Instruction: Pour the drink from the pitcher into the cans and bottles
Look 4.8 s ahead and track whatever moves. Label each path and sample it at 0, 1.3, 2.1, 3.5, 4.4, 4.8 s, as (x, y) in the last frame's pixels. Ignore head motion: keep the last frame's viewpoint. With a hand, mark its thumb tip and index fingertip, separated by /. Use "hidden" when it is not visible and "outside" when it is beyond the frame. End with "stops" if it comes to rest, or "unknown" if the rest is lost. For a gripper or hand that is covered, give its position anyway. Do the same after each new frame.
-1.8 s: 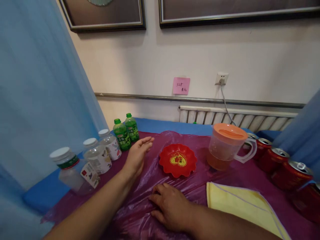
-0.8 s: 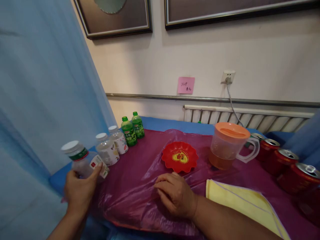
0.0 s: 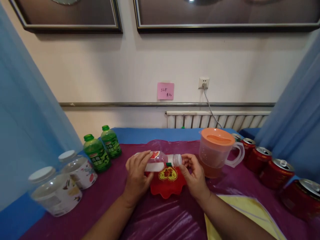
clear bottle with green neck band: (155, 161) (157, 162) (157, 162) (157, 163) (162, 167) (161, 168)
white bottle cap: (177, 160) (176, 163) (177, 163) (188, 215) (188, 218) (188, 218)
clear pitcher with orange lid: (214, 153) (214, 153) (214, 153) (214, 153) (213, 144) (212, 139)
left hand: (149, 169)/(153, 155) (149, 168)/(153, 155) (150, 169)/(153, 155) (161, 170)/(155, 159) (161, 175)/(156, 160) (163, 176)/(157, 161)
right hand: (179, 165)/(182, 158) (177, 169)/(175, 155) (178, 169)/(178, 158) (189, 231)/(190, 218) unknown

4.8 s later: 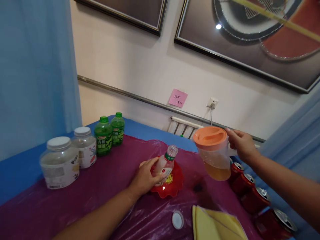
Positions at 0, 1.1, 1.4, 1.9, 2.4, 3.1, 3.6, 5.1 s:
clear pitcher with orange lid: (214, 153) (203, 146) stops
right hand: (225, 129)/(232, 141) (204, 121)/(222, 128) (203, 121)/(221, 128) (205, 120)/(220, 128) stops

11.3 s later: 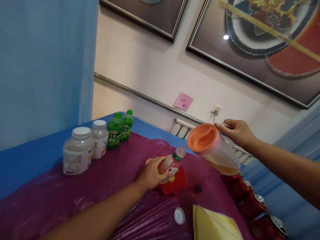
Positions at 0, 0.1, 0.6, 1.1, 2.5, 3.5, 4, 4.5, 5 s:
white bottle cap: (179, 216) (179, 216) (179, 216) (179, 216) (179, 216) (179, 216) (179, 216) (179, 216) (181, 188)
clear pitcher with orange lid: (213, 149) (213, 149) (213, 149) (213, 150) (213, 151) (208, 156) (211, 169) (216, 171) (219, 170)
left hand: (170, 175)/(167, 158) (170, 175)/(168, 158) (170, 175)/(167, 158) (170, 175)/(167, 158) (170, 176)/(167, 159) (169, 175)/(166, 158) (169, 169)/(164, 156) (171, 167)/(165, 155) (171, 167)/(164, 154)
right hand: (214, 125)/(229, 133) (214, 125)/(228, 133) (214, 125)/(228, 133) (214, 125)/(229, 134) (213, 126)/(227, 134) (220, 135)/(226, 145) (231, 159)/(232, 170) (244, 174)/(245, 174) (179, 229)/(172, 208)

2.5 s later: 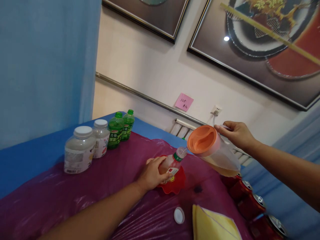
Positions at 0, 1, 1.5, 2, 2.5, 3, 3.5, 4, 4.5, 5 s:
white bottle cap: (179, 215) (179, 215) (179, 215) (179, 215) (181, 187) (184, 161) (182, 149) stops
clear pitcher with orange lid: (213, 151) (208, 156) (211, 169) (217, 171) (220, 170) stops
left hand: (170, 175)/(168, 158) (170, 174)/(167, 158) (169, 169)/(164, 156) (171, 167)/(165, 155) (171, 167)/(165, 154) (171, 169)/(165, 155) (171, 173)/(167, 158) stops
right hand: (214, 126)/(228, 135) (221, 135)/(226, 145) (231, 160)/(232, 171) (244, 175)/(245, 175) (179, 229)/(172, 208) (186, 168)/(183, 156) (182, 150)/(182, 145) (180, 153)/(181, 145) (183, 152)/(182, 145) (184, 151)/(184, 145)

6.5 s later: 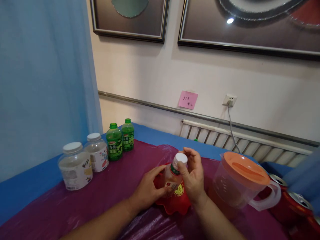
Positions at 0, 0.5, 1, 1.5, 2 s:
clear bottle with green neck band: (173, 179) (173, 178) (173, 178) (172, 177) (170, 170)
left hand: (172, 189)/(169, 167) (172, 189)/(169, 167) (172, 188)/(169, 167) (173, 189)/(170, 167) (168, 178)/(164, 160)
right hand: (181, 162)/(185, 149) (182, 166)/(187, 148) (187, 162)/(187, 149) (183, 163)/(184, 152) (167, 164)/(173, 151)

